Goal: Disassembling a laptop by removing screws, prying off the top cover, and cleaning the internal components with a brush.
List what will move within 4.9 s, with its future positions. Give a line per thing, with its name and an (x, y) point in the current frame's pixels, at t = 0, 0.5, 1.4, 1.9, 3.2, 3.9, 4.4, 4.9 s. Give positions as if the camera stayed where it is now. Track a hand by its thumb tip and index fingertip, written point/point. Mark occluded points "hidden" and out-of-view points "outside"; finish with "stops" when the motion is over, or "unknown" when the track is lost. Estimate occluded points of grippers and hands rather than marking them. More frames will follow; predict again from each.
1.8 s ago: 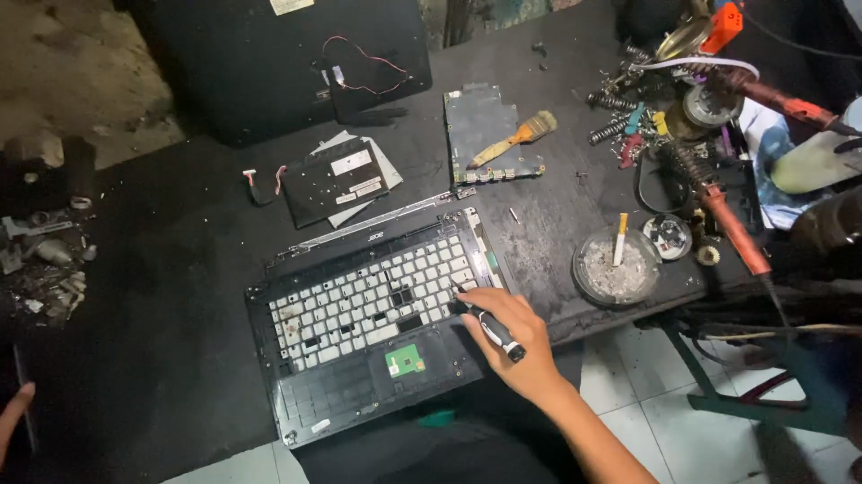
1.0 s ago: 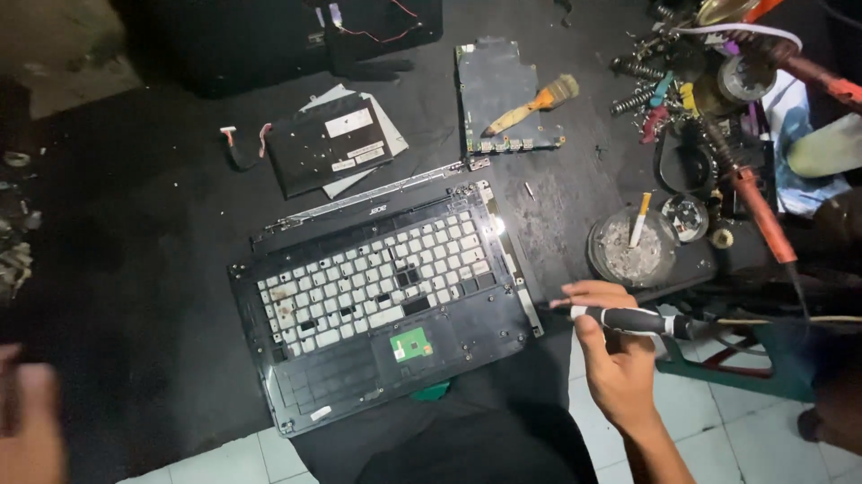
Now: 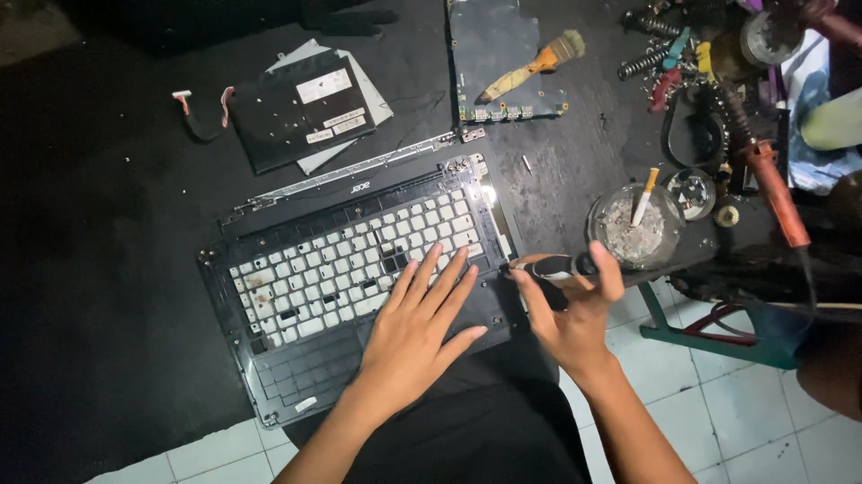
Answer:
black and silver screwdriver: (555, 266) (533, 273) (577, 279) (545, 286) (558, 336) (547, 337) (496, 343) (503, 349)
left hand: (485, 331)/(477, 266) (484, 333)/(479, 278) (485, 336)/(484, 278) (485, 339)/(490, 279) (484, 338)/(490, 281) (457, 314)/(472, 275) (453, 313)/(470, 281) (452, 312)/(472, 283)
right hand: (523, 271)/(568, 256) (510, 293)/(553, 256) (545, 282)/(617, 268) (512, 302)/(570, 276) (526, 338)/(591, 334) (521, 342)/(578, 320) (471, 347)/(519, 317) (476, 355)/(525, 325)

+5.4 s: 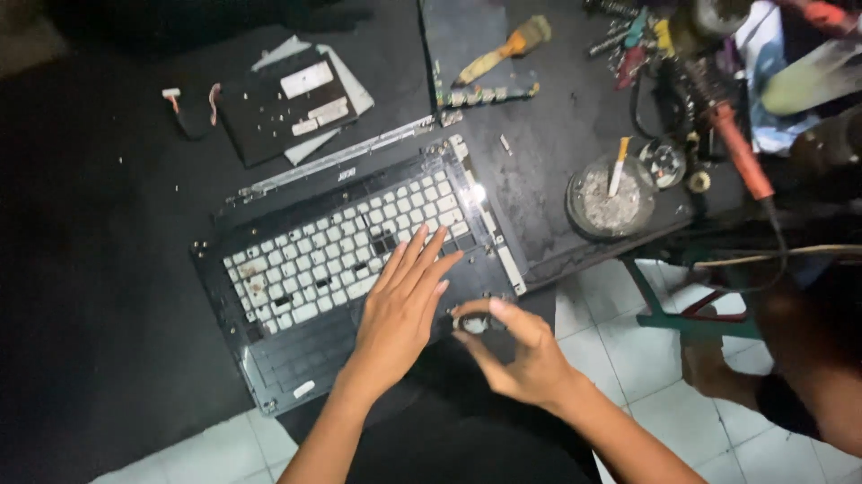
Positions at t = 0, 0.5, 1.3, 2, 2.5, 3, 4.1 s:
black and silver screwdriver: (475, 323) (554, 174) (495, 140) (492, 135) (478, 138) (474, 140) (469, 146)
left hand: (446, 285)/(462, 253) (466, 299)/(463, 256) (472, 248)/(455, 190) (472, 247)/(454, 192) (473, 247)/(454, 194) (472, 247)/(454, 195) (437, 279)/(422, 234)
right hand: (460, 341)/(492, 299) (516, 196)/(601, 140) (476, 157)/(525, 116) (468, 154)/(525, 106) (457, 158)/(506, 112) (450, 159)/(499, 111) (451, 167)/(490, 123)

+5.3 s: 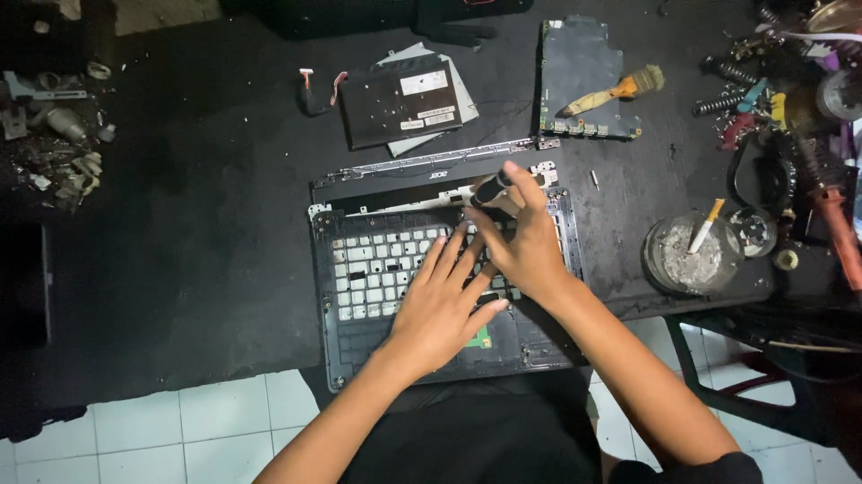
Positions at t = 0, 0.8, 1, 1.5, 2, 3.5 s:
black and silver screwdriver: (488, 191) (474, 190) (472, 185) (380, 188) (377, 194) (316, 181)
right hand: (472, 212)/(508, 162) (473, 217)/(484, 166) (468, 206)/(477, 153) (376, 214)/(375, 153) (381, 220)/(373, 167) (322, 206)/(304, 147)

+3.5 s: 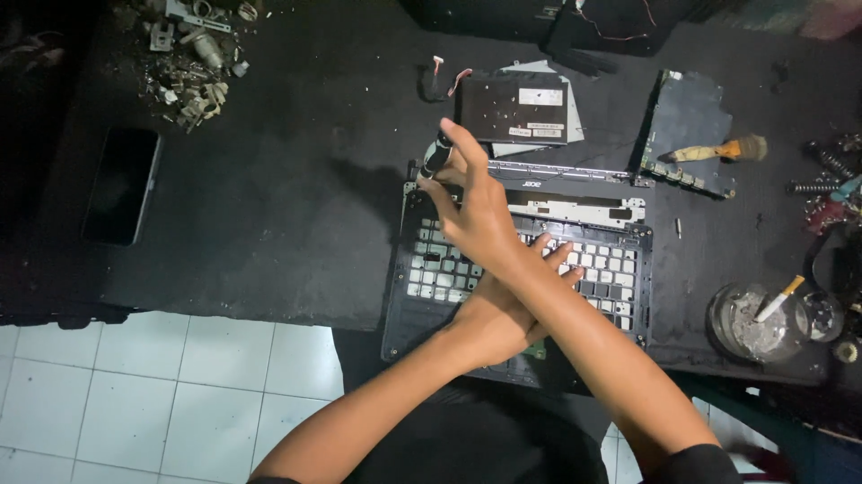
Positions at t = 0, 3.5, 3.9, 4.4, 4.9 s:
black and silver screwdriver: (435, 159) (705, 308) stops
wooden-handled paintbrush: (717, 151) (690, 166) (563, 358) (517, 373) (520, 260)
black laptop top cover with keyboard frame: (519, 296) (485, 308) (509, 298) (509, 295) (515, 299)
left hand: (565, 319)/(576, 276) (354, 368)/(387, 370) (425, 353)/(388, 316) (421, 357)/(381, 324) (420, 361)/(378, 328)
right hand: (432, 183)/(448, 124) (705, 154)/(704, 157) (582, 361)/(601, 354) (507, 376)/(508, 372) (536, 277)/(535, 267)

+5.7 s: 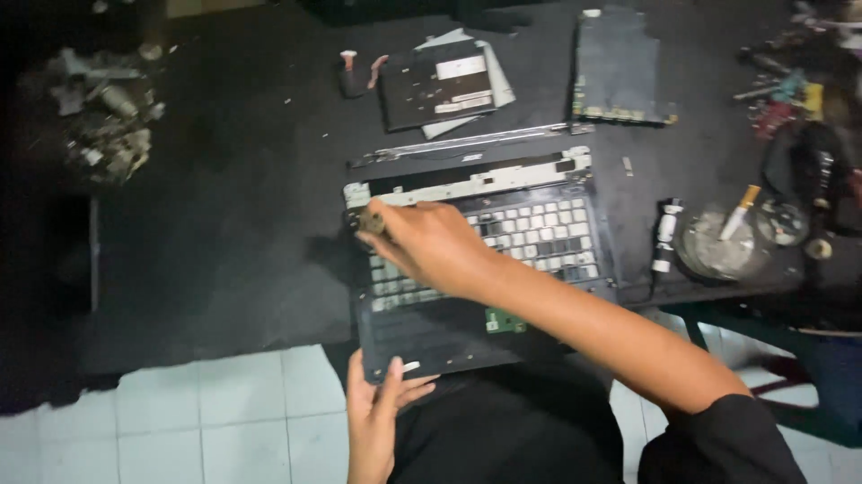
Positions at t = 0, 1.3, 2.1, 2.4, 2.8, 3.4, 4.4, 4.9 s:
wooden-handled paintbrush: (372, 225) (633, 274) (494, 351) (551, 283) (482, 338) (440, 366) (478, 332) (608, 178)
black laptop top cover with keyboard frame: (485, 278) (456, 270) (463, 271) (467, 273) (464, 274) (459, 273) (464, 272) (467, 274)
left hand: (396, 359)/(384, 340) (394, 350)/(342, 347) (391, 358)/(340, 351) (397, 355)/(363, 332) (371, 357)/(362, 336) (365, 361)/(341, 351) (387, 355)/(335, 356) (389, 353)/(361, 333)
right hand: (367, 239)/(372, 221) (629, 275)/(628, 270) (492, 353)/(490, 362) (549, 288)/(554, 293) (472, 341)/(483, 343) (439, 373)/(442, 370) (471, 339)/(474, 338) (608, 177)/(612, 182)

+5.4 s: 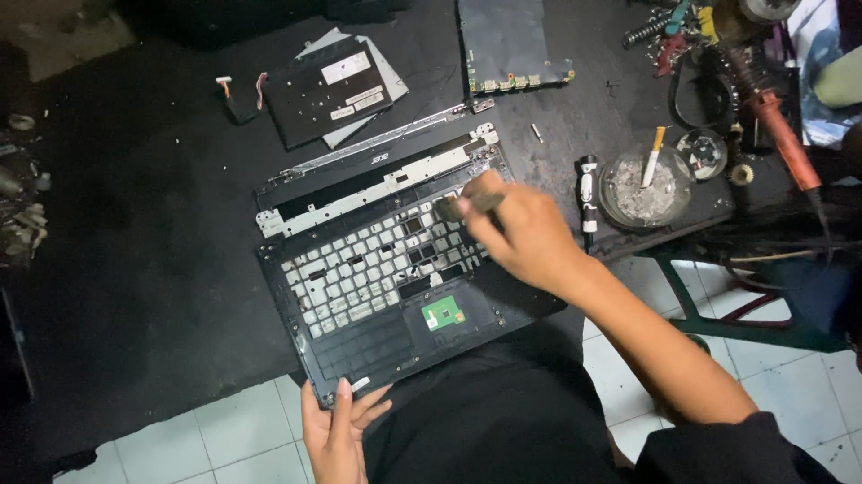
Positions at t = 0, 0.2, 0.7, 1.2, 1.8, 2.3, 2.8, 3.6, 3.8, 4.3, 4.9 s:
wooden-handled paintbrush: (467, 204) (489, 168) (379, 263) (354, 413) (306, 336) (320, 328) (415, 293) (454, 358) (520, 274) (556, 310) (569, 263)
left hand: (341, 378)/(318, 354) (344, 376)/(311, 363) (343, 376)/(303, 376) (308, 394)/(331, 360) (278, 427)/(313, 376) (345, 388)/(332, 365) (343, 387)/(306, 394) (343, 383)/(321, 362) (346, 380)/(319, 362) (345, 382)/(316, 365) (344, 383)/(303, 375)
right hand: (462, 205)/(468, 216) (482, 169)/(495, 178) (415, 280)/(404, 291) (364, 426)/(366, 411) (305, 372)/(308, 355) (355, 320)/(338, 335) (437, 325)/(451, 321) (444, 362)/(457, 364) (511, 265)/(521, 280) (556, 297)/(561, 311) (569, 251)/(572, 266)

